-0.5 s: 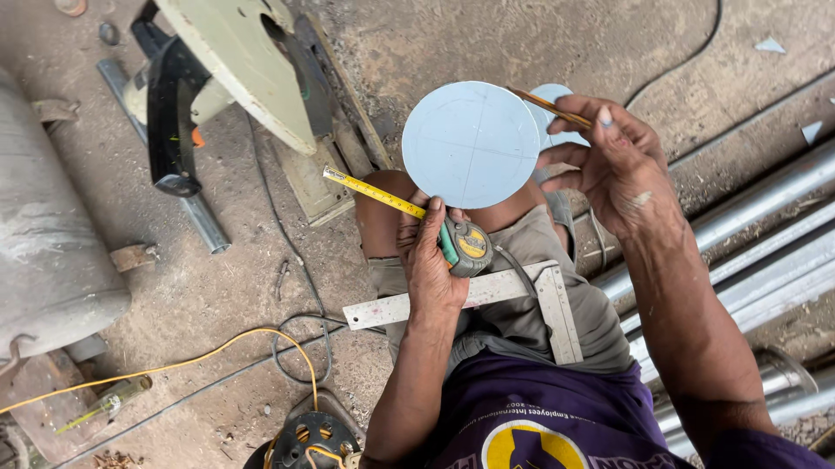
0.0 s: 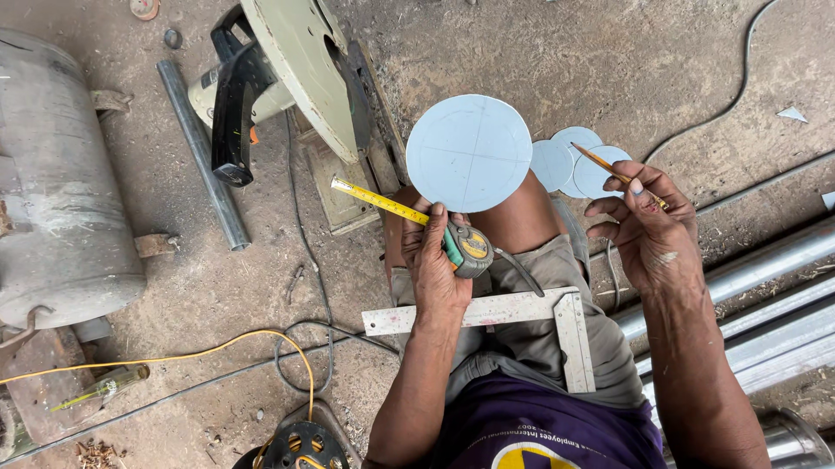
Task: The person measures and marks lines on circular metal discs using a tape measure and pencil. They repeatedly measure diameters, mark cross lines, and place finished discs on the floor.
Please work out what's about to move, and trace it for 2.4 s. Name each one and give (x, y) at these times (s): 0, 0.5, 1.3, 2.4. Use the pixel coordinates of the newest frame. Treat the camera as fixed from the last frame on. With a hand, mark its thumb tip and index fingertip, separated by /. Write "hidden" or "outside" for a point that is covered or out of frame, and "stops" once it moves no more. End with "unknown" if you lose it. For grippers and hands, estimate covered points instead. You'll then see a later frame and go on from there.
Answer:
large pale blue metal disc: (468, 152) (500, 179) (528, 203) (525, 194)
green and gray tape measure: (468, 250) (487, 279) (502, 298) (492, 299)
orange pencil: (618, 176) (637, 172) (656, 209) (523, 302)
left hand: (440, 207)/(434, 198) (462, 234)/(460, 223) (482, 252)/(485, 247) (477, 250)/(479, 240)
right hand: (637, 185)/(622, 168) (639, 203)/(626, 192) (608, 243)/(618, 224) (512, 345)/(507, 314)

